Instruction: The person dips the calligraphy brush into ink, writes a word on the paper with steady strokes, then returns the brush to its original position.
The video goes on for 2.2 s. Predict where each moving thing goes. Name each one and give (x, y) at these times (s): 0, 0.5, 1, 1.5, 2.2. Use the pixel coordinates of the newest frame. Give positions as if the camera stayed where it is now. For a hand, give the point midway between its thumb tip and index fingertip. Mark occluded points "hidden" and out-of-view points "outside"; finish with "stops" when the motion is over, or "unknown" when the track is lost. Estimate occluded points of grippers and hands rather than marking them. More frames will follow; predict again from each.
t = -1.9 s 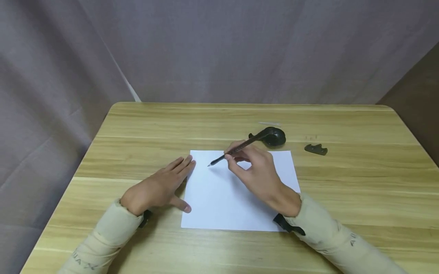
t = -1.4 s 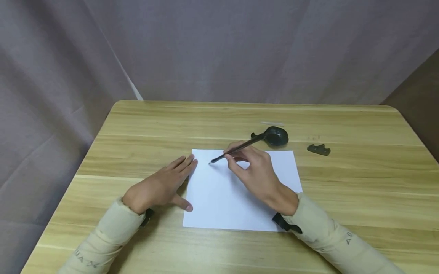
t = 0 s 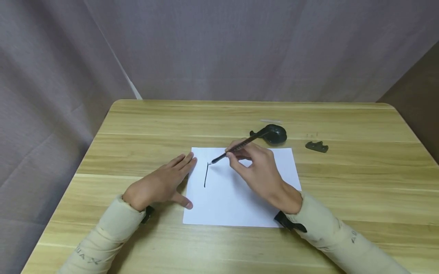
right hand: (234, 152) (233, 148) (235, 154) (236, 163) (241, 149)

